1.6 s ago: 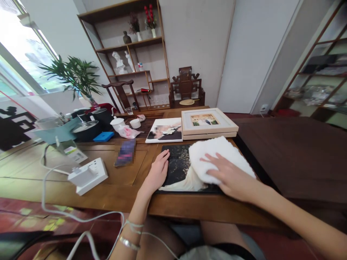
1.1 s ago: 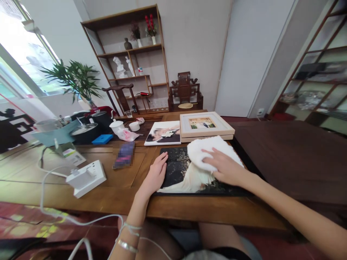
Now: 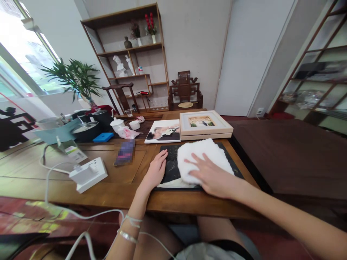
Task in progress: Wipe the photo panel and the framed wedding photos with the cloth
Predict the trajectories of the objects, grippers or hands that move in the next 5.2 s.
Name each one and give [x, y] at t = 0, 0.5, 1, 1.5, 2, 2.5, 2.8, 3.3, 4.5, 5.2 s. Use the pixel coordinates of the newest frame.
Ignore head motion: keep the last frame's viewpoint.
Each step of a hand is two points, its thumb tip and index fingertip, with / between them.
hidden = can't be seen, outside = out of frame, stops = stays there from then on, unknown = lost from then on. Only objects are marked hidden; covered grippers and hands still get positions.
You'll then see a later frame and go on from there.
white fluffy cloth: [204, 161] [197, 147] [194, 172] [191, 158] [195, 161] [198, 169] [185, 147] [210, 149] [219, 147] [216, 145]
right hand: [205, 181]/[187, 177] [199, 162]/[184, 157] [197, 197]/[180, 193] [186, 176]/[174, 173] [189, 180]/[176, 173] [210, 189]/[188, 188] [176, 151]/[167, 149] [207, 155]/[195, 152] [222, 163]/[208, 158] [218, 158]/[205, 154]

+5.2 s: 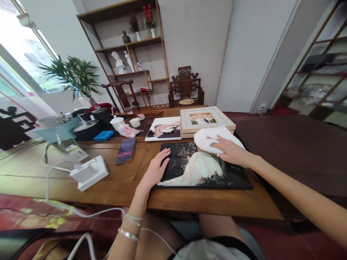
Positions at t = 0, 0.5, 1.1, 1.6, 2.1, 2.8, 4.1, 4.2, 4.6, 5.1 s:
white fluffy cloth: [218, 142] [212, 171] [206, 180] [204, 147] [199, 158] [197, 181] [190, 163] [188, 176] [202, 153] [183, 143]
left hand: [169, 158]/[172, 153] [169, 158]/[173, 153] [168, 158]/[173, 153] [169, 158]/[173, 152] [168, 158]/[172, 152] [168, 157]/[172, 152] [165, 153]/[169, 147] [164, 153]/[168, 148] [170, 159]/[173, 154] [169, 160]/[174, 155]
right hand: [220, 155]/[207, 151] [226, 199]/[205, 195] [212, 205]/[193, 201] [202, 160]/[188, 156] [203, 177]/[186, 172] [200, 210]/[184, 203] [192, 185]/[176, 184] [194, 200]/[177, 202] [201, 162]/[190, 163] [176, 148]/[170, 150]

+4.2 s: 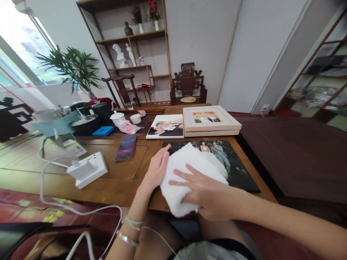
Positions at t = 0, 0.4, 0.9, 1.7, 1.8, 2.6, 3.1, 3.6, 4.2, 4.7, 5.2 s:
white fluffy cloth: [192, 177] [207, 154] [187, 143] [227, 176] [228, 186] [243, 183] [226, 147] [233, 183] [223, 162] [222, 147] [224, 181]
left hand: [167, 152]/[171, 146] [173, 159]/[176, 154] stops
right hand: [198, 204]/[180, 205] [206, 164]/[195, 163] [179, 147]/[173, 149] [243, 205]/[219, 203] [249, 218]/[223, 217] [257, 213]/[234, 211] [227, 159]/[212, 156] [240, 215]/[216, 205] [222, 184]/[205, 179] [219, 161]/[205, 155] [226, 210]/[206, 201]

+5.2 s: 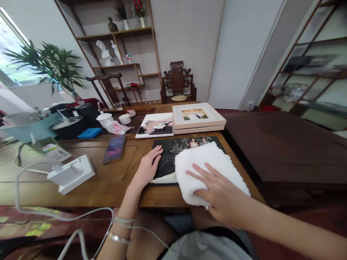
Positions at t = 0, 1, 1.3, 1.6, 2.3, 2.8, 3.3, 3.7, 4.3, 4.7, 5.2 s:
white fluffy cloth: [209, 173] [199, 171] [193, 144] [192, 158] [186, 145] [196, 156] [181, 166] [197, 150] [179, 138] [215, 138] [216, 170]
left hand: [160, 155]/[165, 151] [160, 156]/[165, 150] [160, 155]/[165, 149] [160, 155]/[164, 150] [160, 155]/[164, 149] [160, 156]/[164, 150] [156, 151]/[160, 146] [161, 156]/[165, 150] stops
right hand: [211, 199]/[193, 194] [200, 199]/[182, 194] [190, 157]/[178, 153] [186, 178]/[174, 173] [182, 160]/[170, 157] [194, 172]/[180, 168] [185, 188]/[169, 190] [199, 165]/[185, 163] [173, 147]/[166, 147] [217, 146]/[205, 142] [227, 196]/[207, 195]

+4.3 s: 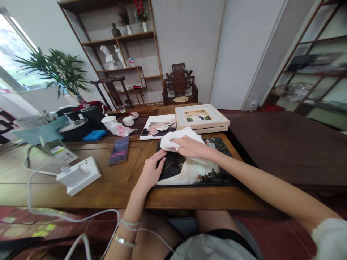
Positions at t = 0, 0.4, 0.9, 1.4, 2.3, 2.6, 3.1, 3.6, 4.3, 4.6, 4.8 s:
white fluffy cloth: [183, 139] [219, 140] [222, 171] [212, 144] [215, 148] [216, 176] [205, 149] [201, 147] [197, 160] [196, 142] [195, 171]
right hand: [178, 149]/[170, 149] [222, 148]/[210, 144] [234, 198]/[213, 197] [218, 160]/[203, 157] [220, 166]/[204, 163] [229, 203]/[210, 199] [207, 168]/[193, 164] [200, 162]/[187, 158] [200, 179]/[184, 173] [194, 157]/[182, 155] [197, 193]/[183, 191]

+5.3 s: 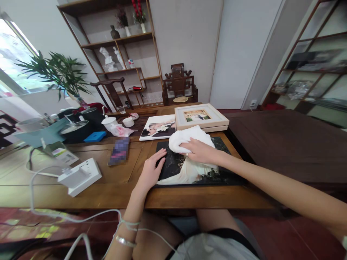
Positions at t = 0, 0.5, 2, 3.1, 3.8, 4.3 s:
white fluffy cloth: [191, 142] [195, 178] [181, 141] [215, 141] [211, 161] [216, 154]
right hand: [189, 153]/[177, 152] [202, 203]/[185, 198] [171, 146]/[168, 147] [214, 153]/[203, 150] [221, 181]/[203, 178] [220, 173]/[205, 169]

